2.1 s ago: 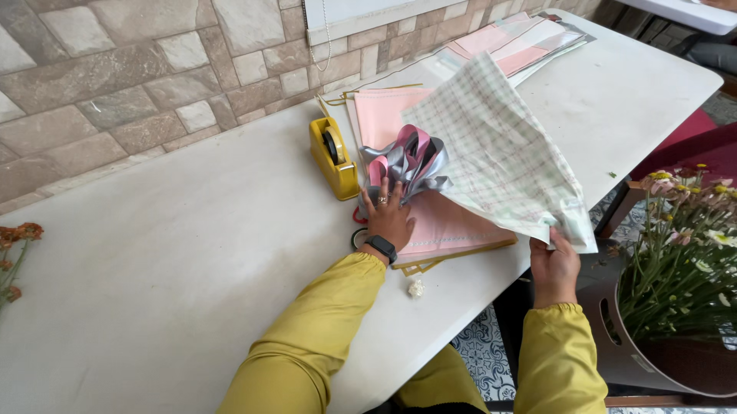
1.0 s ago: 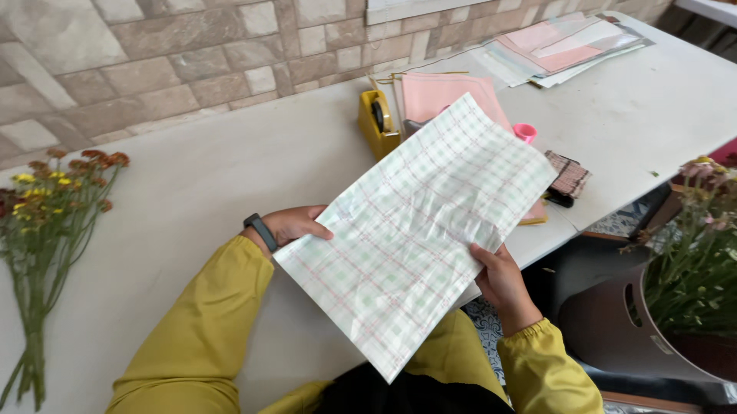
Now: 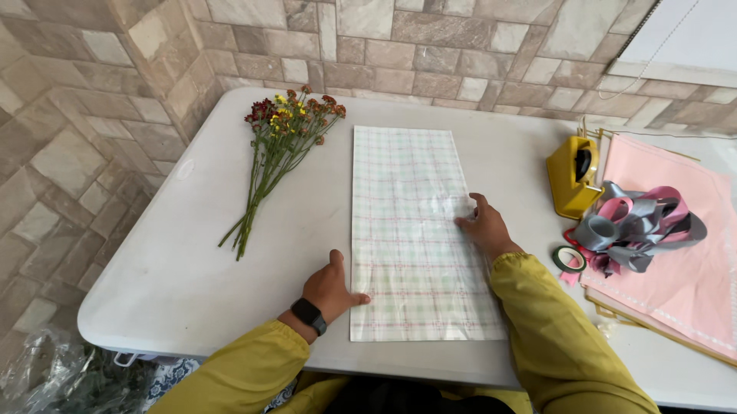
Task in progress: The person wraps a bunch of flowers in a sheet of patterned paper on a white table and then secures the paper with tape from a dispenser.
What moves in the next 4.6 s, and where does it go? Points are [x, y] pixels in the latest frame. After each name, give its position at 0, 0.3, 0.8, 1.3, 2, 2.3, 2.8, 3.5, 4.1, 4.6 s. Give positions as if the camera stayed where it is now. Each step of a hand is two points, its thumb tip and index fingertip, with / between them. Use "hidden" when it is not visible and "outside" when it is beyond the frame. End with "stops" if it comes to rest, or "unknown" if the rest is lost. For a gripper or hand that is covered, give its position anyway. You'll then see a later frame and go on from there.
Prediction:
left hand: [371, 298]/[343, 265] [401, 254]/[400, 230] [411, 242]/[407, 218] [410, 243]/[406, 217] [412, 239]/[406, 212] unknown
right hand: [455, 224]/[472, 198] [413, 245]/[408, 222] [410, 252]/[413, 228] unknown

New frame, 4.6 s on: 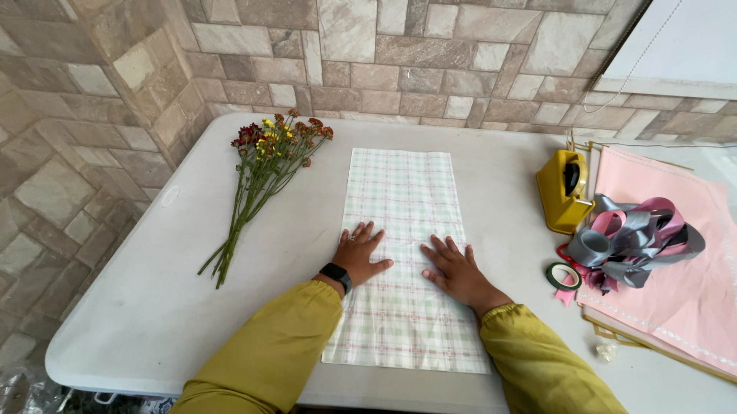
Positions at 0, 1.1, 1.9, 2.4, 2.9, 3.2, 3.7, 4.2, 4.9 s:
left hand: [391, 264]/[385, 234] [370, 247]/[346, 213] [353, 236]/[327, 216] [387, 268]/[386, 244] [387, 268]/[385, 244] [386, 269]/[382, 243] [279, 213]/[267, 195] [257, 224]/[237, 223] [266, 219]/[253, 224]
right hand: [422, 273]/[420, 250] [467, 247]/[470, 236] [475, 248]/[480, 236] [473, 247]/[482, 236] [444, 274]/[440, 249] [436, 283]/[437, 252] [437, 277]/[437, 241] [435, 278]/[435, 246] [434, 280]/[432, 250]

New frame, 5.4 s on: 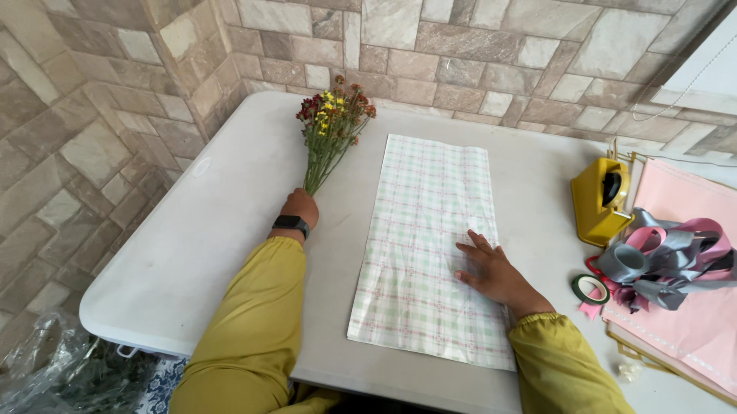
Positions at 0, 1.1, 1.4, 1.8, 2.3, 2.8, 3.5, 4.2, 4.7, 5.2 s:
bunch of yellow, red and orange flowers: [321, 164] [439, 213] [446, 215] [448, 216] [444, 219] [448, 213] stops
left hand: [306, 199]/[304, 204] [452, 252]/[424, 242] [433, 247]/[432, 245] [423, 278]/[426, 248] [432, 255]/[424, 247] [458, 247]/[438, 241] [446, 253]/[440, 243] [431, 230]/[432, 223] [432, 233]/[432, 225] [456, 244]/[452, 230]

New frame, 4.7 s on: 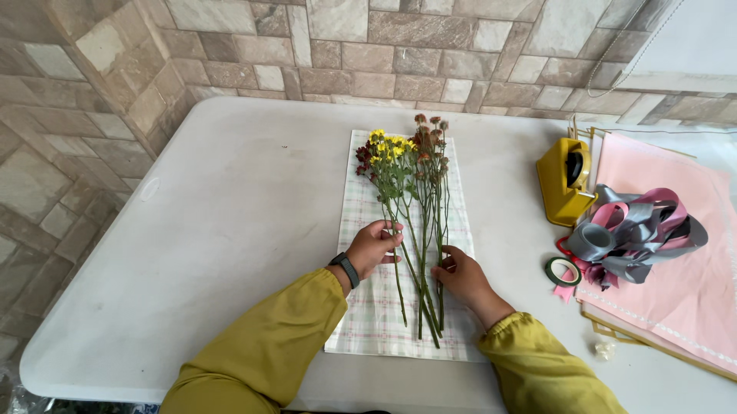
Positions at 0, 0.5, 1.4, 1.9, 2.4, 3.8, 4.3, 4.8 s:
bunch of yellow, red and orange flowers: [417, 215] [415, 215] [423, 217] [426, 211] stops
left hand: [401, 236]/[401, 227] [426, 247]/[421, 232] [413, 231]/[403, 245] [422, 230]/[417, 230] [422, 231]/[422, 231] [429, 233]/[411, 235] [398, 229]/[391, 226] [433, 229]/[425, 222]
right hand: [432, 268]/[441, 249] [421, 259]/[430, 241] [443, 245]/[443, 233] [425, 242]/[432, 231] [422, 233]/[430, 223] [429, 229]/[431, 221] [440, 229]/[445, 219] [427, 236]/[430, 224]

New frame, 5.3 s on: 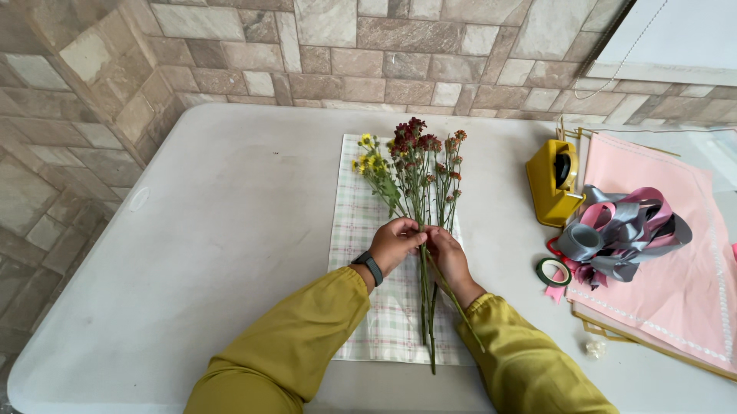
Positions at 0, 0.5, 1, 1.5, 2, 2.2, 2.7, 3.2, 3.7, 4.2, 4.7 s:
bunch of yellow, red and orange flowers: [417, 213] [415, 218] [416, 216] [413, 213] [404, 203] [398, 201] [380, 197] [381, 202] [399, 213] [396, 214] [394, 217]
left hand: [428, 234]/[419, 227] [414, 236]/[412, 228] [410, 239]/[392, 223] [411, 229]/[397, 218] [401, 204]/[390, 193] [392, 195]/[380, 183] [378, 186]/[366, 175] [382, 195]/[370, 183] [412, 228]/[396, 217] [402, 225]/[391, 221] [394, 232]/[379, 220]
right hand: [430, 231]/[423, 226] [414, 244]/[420, 231] [420, 241]/[425, 230] [414, 244]/[417, 228] [423, 253]/[441, 242] [429, 253]/[438, 247] [392, 249]/[400, 245] [399, 245]/[398, 237] [396, 248]/[406, 244] [398, 254]/[408, 248] [405, 247]/[407, 244]

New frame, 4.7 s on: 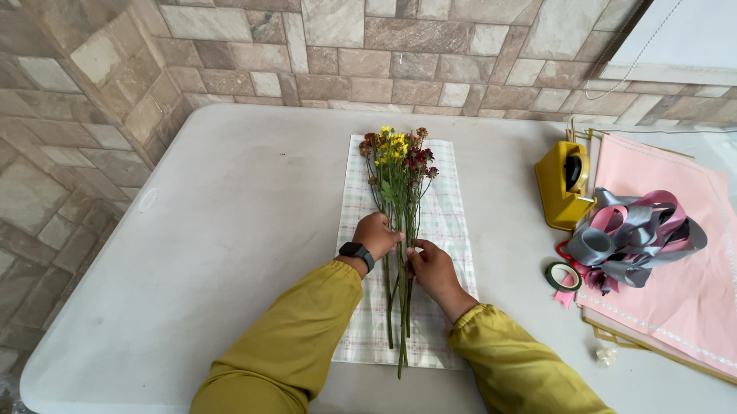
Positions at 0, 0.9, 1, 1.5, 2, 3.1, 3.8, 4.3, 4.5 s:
bunch of yellow, red and orange flowers: [401, 219] [400, 220] [402, 220] [407, 220] [416, 219] [403, 226] stops
left hand: [400, 233]/[385, 221] [404, 238]/[385, 230] [405, 239]/[387, 232] [410, 252]/[396, 238] [416, 251]/[402, 233] [409, 256]/[388, 251] [409, 253]/[410, 243] [408, 248]/[408, 240] [408, 244]/[408, 235]
right hand: [411, 248]/[413, 245] [402, 256]/[414, 246] [404, 257]/[414, 247] [404, 262]/[412, 251] [412, 262]/[421, 251] [407, 267]/[416, 255] [407, 265]/[411, 251] [402, 273]/[413, 256] [391, 283]/[411, 254]

